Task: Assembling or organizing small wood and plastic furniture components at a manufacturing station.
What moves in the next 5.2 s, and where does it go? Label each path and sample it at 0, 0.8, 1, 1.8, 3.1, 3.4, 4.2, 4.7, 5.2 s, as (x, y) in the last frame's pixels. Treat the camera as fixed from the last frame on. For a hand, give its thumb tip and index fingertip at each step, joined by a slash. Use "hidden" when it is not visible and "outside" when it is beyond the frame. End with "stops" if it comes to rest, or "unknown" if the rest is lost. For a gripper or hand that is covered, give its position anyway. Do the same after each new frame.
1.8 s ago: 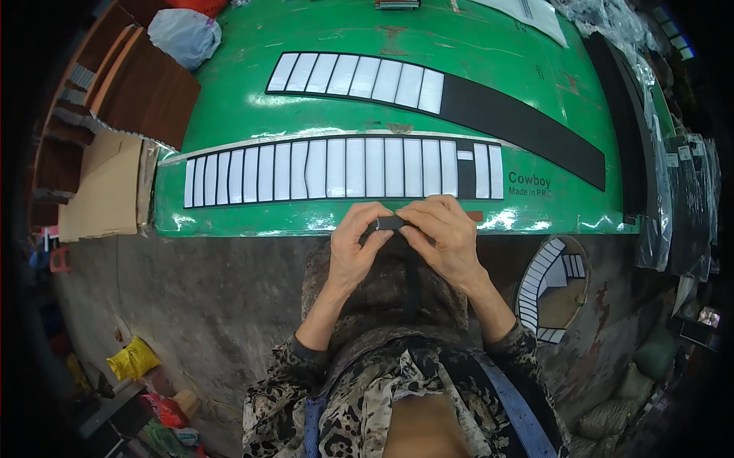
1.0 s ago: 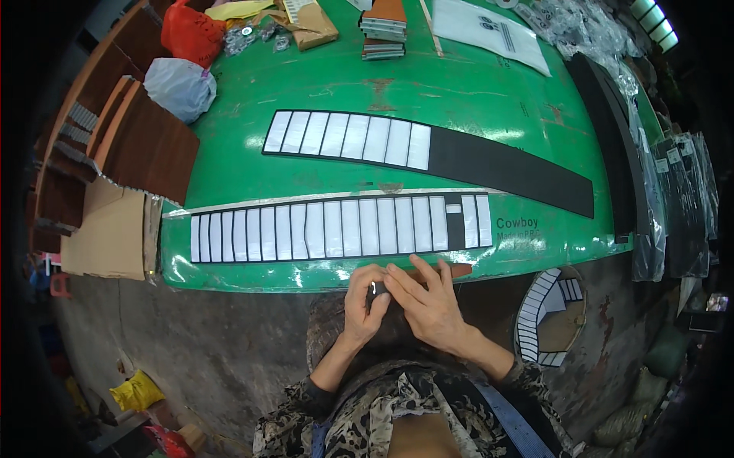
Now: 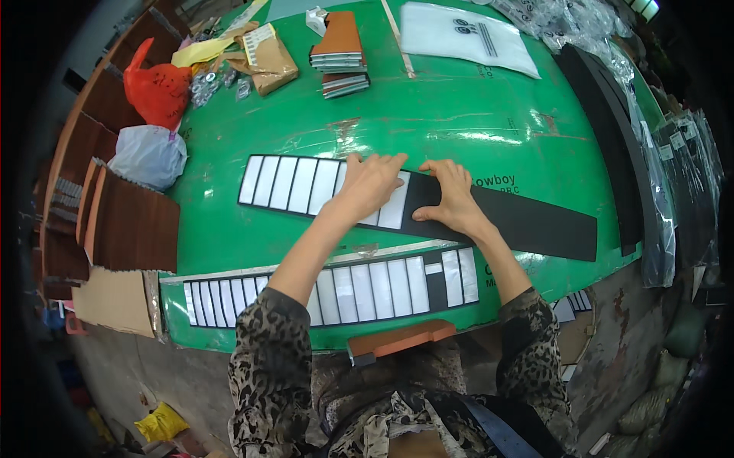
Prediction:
small black foam pad: hidden hidden hidden (421, 183) (445, 267) (430, 325) (416, 411) (449, 375) (448, 329)
left hand: (393, 182)/(400, 156) (404, 183)/(420, 147) (409, 181)/(419, 146) (417, 191)/(432, 137) (424, 280)/(431, 232) (406, 329)/(412, 304) (403, 426)/(420, 438) (394, 397)/(406, 387) (426, 359)/(424, 332)
right hand: (416, 217)/(421, 169) (424, 194)/(421, 172) (424, 194)/(423, 170) (418, 187)/(430, 180) (455, 257)/(471, 258) (442, 317)/(457, 321) (424, 415)/(414, 405) (460, 377)/(455, 368) (458, 334)/(453, 322)

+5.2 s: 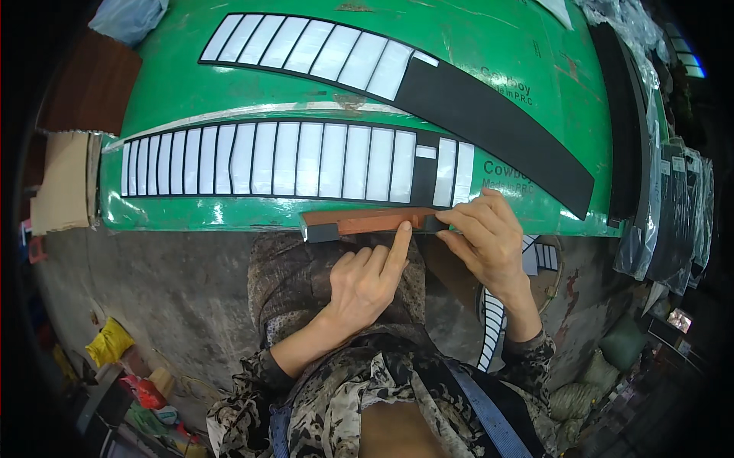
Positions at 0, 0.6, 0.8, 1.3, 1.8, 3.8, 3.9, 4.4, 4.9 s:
small black foam pad: (322, 232) (322, 234) (322, 235) (321, 235) (320, 236) (304, 203) (306, 205) (308, 226) (311, 225)
small black foam pad: (434, 223) (429, 223) (428, 224) (428, 223) (427, 224) (415, 201) (416, 203) (417, 213) (418, 216)
left hand: (394, 263)/(402, 222) (384, 262)/(404, 221) (383, 263)/(403, 222) (383, 264)/(403, 221) (382, 262)/(403, 222) (406, 212)/(410, 193) (407, 213)/(410, 195) (397, 220)/(405, 207) (398, 222)/(409, 192)
right hand: (444, 234)/(444, 214) (446, 230)/(439, 213) (445, 232)/(438, 215) (443, 232)/(438, 214) (442, 232)/(437, 215) (410, 215)/(424, 193) (410, 216)/(424, 194) (415, 223)/(427, 200) (434, 232)/(448, 214)

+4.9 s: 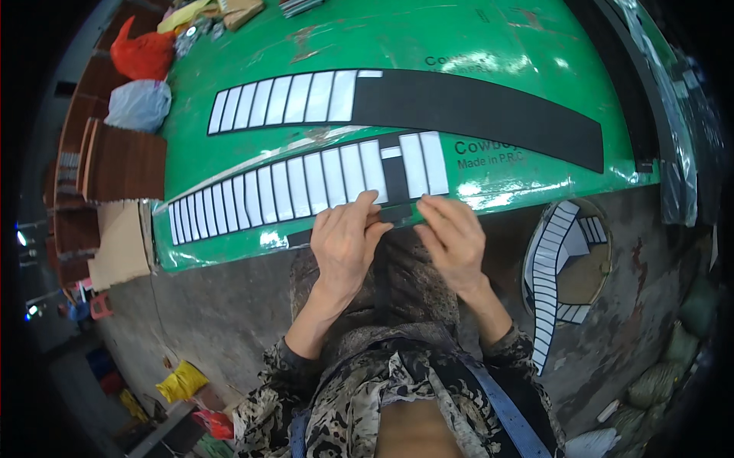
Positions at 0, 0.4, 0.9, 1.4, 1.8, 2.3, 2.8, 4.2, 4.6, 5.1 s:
small black foam pad: (299, 238) (315, 248) (335, 239) (333, 240) (334, 243) (330, 246) (332, 246) (317, 237) (300, 230) (300, 234)
small black foam pad: (396, 213) (400, 217) (412, 215) (410, 214) (409, 216) (408, 217) (406, 218) (406, 209) (395, 203) (401, 205)
left hand: (384, 224)/(373, 194) (389, 228)/(378, 210) (404, 251)/(392, 216) (396, 242)/(391, 213) (397, 243)/(392, 217) (389, 245)/(390, 219) (391, 246)/(392, 220) (382, 238)/(382, 215) (376, 232)/(373, 206) (376, 233)/(381, 208)
right hand: (420, 226)/(422, 204) (415, 221)/(401, 203) (419, 219)/(407, 200) (416, 219)/(401, 201) (422, 220)/(409, 204) (423, 223)/(408, 202) (420, 223)/(402, 203) (423, 220)/(417, 183) (409, 212)/(408, 189) (408, 215)/(410, 181)

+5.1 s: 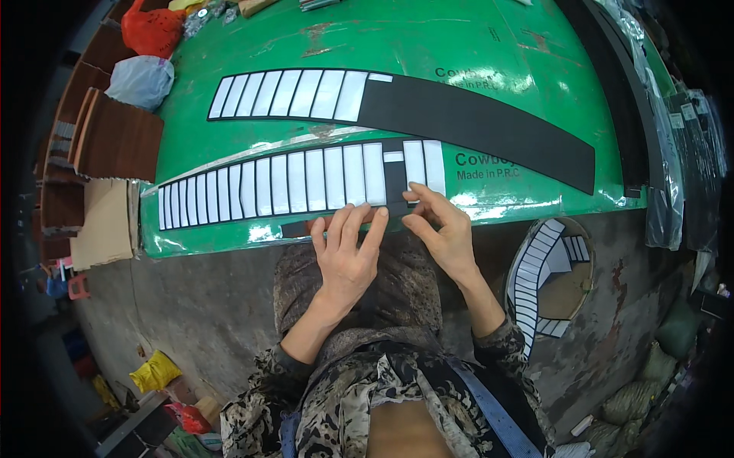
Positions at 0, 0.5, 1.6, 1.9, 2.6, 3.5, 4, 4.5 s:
brown wooden panel: (344, 221) (345, 225) (337, 227) (301, 74) outside outside hidden hidden
brown wooden panel: (83, 124) (83, 124) (83, 124) (83, 124) (83, 124) (75, 102) (282, 217) (329, 222)
small black foam pad: (295, 229) (304, 240) (302, 218) (315, 132) outside hidden hidden hidden
small black foam pad: (398, 210) (395, 216) (398, 216) (387, 20) outside hidden hidden hidden
left hand: (370, 235)/(379, 210) (378, 241)/(385, 218) (357, 268)/(368, 254) (232, 256)/(216, 245) (209, 210)/(205, 191) (74, 128)/(60, 126) (261, 261)/(278, 235) (292, 238)/(276, 208)
right hand: (404, 219)/(409, 187) (402, 210)/(404, 202) (410, 226)/(412, 203) (405, 15)/(396, 3) outside (443, 43)/(437, 39) (279, 299)/(280, 237) (365, 246)/(354, 222)

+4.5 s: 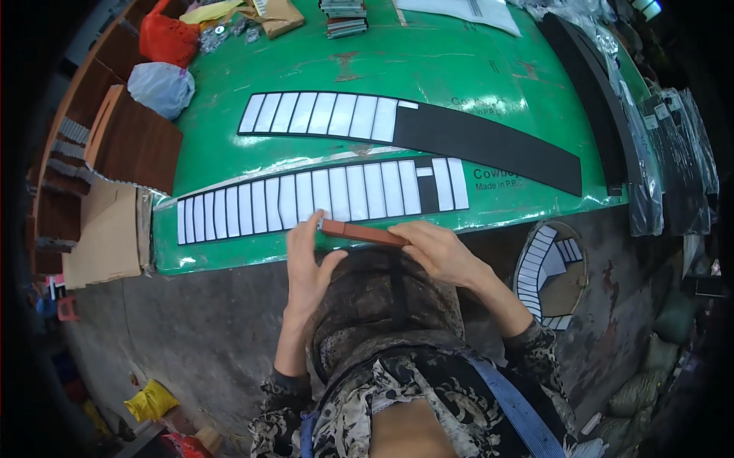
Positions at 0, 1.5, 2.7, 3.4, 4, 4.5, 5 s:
brown wooden panel: (365, 234) (394, 228) (396, 231) (396, 232) (399, 237) (392, 221) (398, 223)
small black foam pad: hidden (462, 187) (360, 235) (361, 235) (369, 239) (364, 224) hidden
left hand: (332, 248)/(321, 219) (350, 238)/(343, 219) (360, 244)/(352, 228) (358, 247)/(352, 230) (357, 246)/(351, 229) (357, 235)/(352, 218) (372, 223)/(368, 217)
right hand: (405, 251)/(396, 229) (454, 189)/(466, 183) (370, 245)/(362, 225) (370, 246)/(362, 226) (369, 246)/(366, 218) (374, 234)/(370, 217) (383, 227)/(388, 212)

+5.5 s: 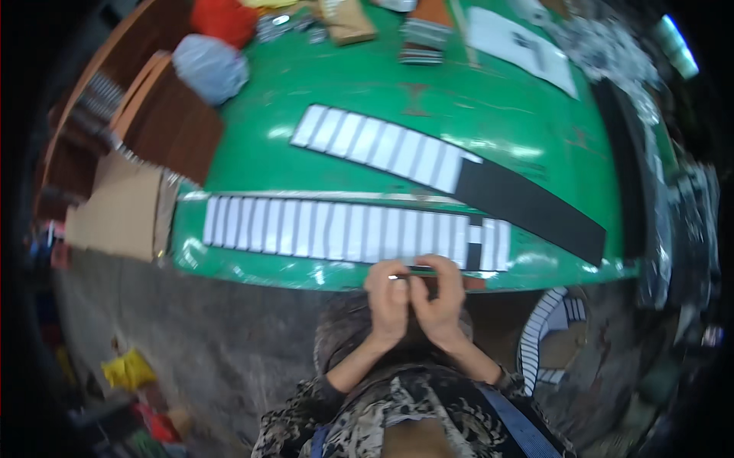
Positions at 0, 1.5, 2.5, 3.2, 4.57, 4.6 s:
brown wooden panel: (447, 281) (441, 290) (435, 286) stops
small black foam pad: hidden (397, 295) (395, 279) (398, 286) (396, 281) (395, 280)
small black foam pad: hidden (492, 172) (495, 305) (475, 296) stops
left hand: (403, 282)/(403, 273) (409, 289)/(400, 284) (441, 304)/(450, 295) stops
right hand: (415, 279)/(423, 261) (480, 172)/(495, 165) (487, 319)/(492, 297) (477, 307)/(481, 287) (476, 308)/(486, 277) (477, 309)/(489, 276)

